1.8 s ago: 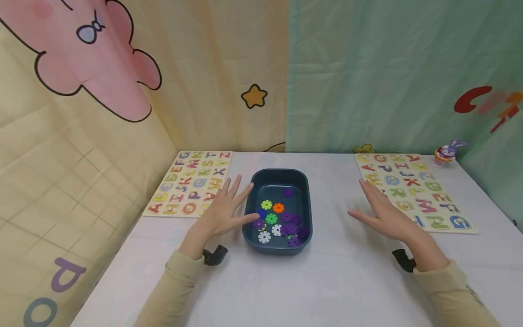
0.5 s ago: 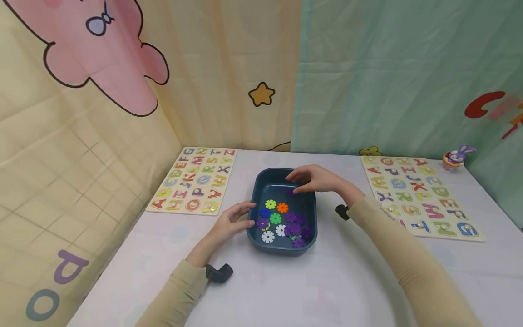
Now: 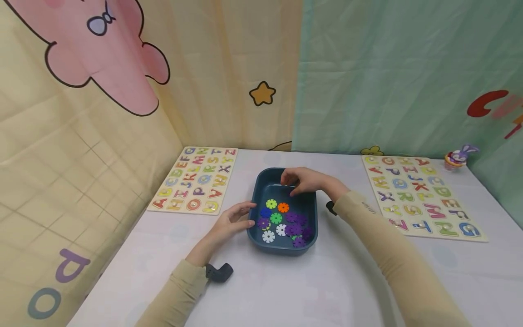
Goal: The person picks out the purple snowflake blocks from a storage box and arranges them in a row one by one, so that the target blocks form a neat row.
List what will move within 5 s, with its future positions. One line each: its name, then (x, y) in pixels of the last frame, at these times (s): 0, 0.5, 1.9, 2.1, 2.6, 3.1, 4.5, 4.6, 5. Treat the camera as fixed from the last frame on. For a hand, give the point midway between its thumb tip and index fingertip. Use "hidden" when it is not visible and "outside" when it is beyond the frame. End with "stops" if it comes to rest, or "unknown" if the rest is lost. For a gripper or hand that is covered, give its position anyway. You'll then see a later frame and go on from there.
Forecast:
purple snowflake block: (291, 193) (287, 193) (277, 201) (275, 200) (272, 200) (270, 200) (317, 189) (326, 192) (339, 215)
right hand: (285, 190) (283, 194) (274, 201) (273, 202) (271, 202) (269, 200) (316, 191) (324, 194) (339, 217)

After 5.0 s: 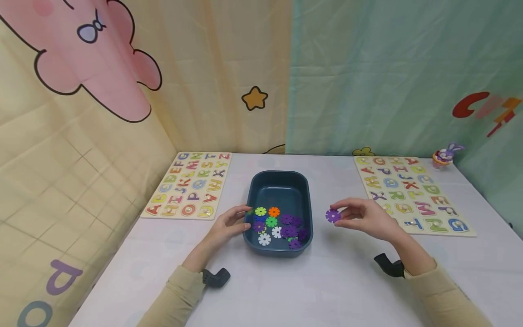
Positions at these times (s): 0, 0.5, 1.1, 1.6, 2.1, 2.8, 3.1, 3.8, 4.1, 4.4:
purple snowflake block: (333, 215) (328, 234) (329, 246) stops
right hand: (333, 217) (329, 237) (328, 247) (330, 251) (328, 252) (330, 252) (328, 245) (307, 214) (293, 219) (283, 223)

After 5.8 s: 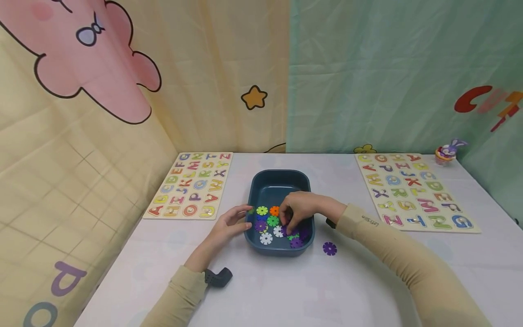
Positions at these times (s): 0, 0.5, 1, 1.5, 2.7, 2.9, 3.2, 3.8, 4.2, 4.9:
purple snowflake block: (287, 225) (286, 227) (284, 224) (284, 220) (347, 238) (349, 243) (348, 247) stops
right hand: (284, 231) (286, 231) (285, 226) (280, 216) (340, 235) (342, 241) (342, 246) (340, 250) stops

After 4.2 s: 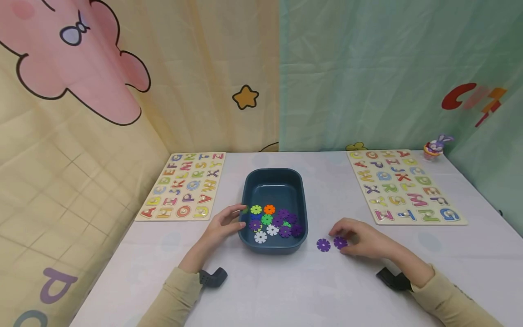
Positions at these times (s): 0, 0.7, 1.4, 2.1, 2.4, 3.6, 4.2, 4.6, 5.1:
purple snowflake block: (296, 231) (296, 231) (296, 231) (296, 231) (296, 231) (290, 230) (288, 230) (287, 228) (281, 218)
right hand: (335, 246) (336, 248) (335, 247) (325, 218) (300, 212) (288, 230) (283, 229) (284, 230) (281, 222)

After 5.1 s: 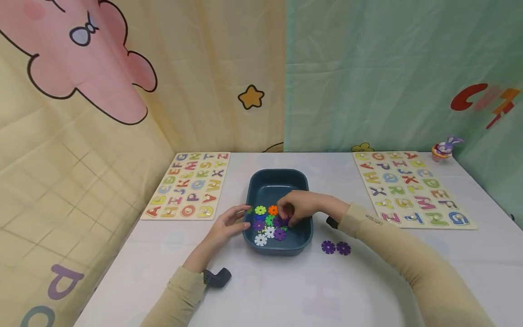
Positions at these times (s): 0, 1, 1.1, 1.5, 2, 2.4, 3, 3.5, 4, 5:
purple snowflake block: (285, 219) (328, 212) (334, 215) (356, 220) (366, 232) (364, 237) (363, 245) (362, 245) (359, 247) (358, 248)
right hand: (285, 223) (327, 217) (334, 220) (356, 225) (366, 236) (365, 240) (362, 248) (361, 249) (359, 249) (357, 244)

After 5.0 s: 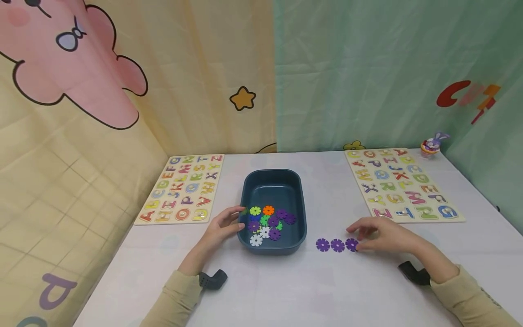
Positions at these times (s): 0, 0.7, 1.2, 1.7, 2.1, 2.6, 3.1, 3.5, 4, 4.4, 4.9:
purple snowflake block: (282, 214) (282, 214) (282, 214) (280, 214) (279, 214) (278, 214) (279, 214) (280, 214) (280, 211) (283, 210) (309, 204)
right hand: (351, 241) (307, 206) (282, 213) (278, 215) (276, 216) (277, 216) (277, 216) (279, 216) (276, 215) (280, 213) (306, 207)

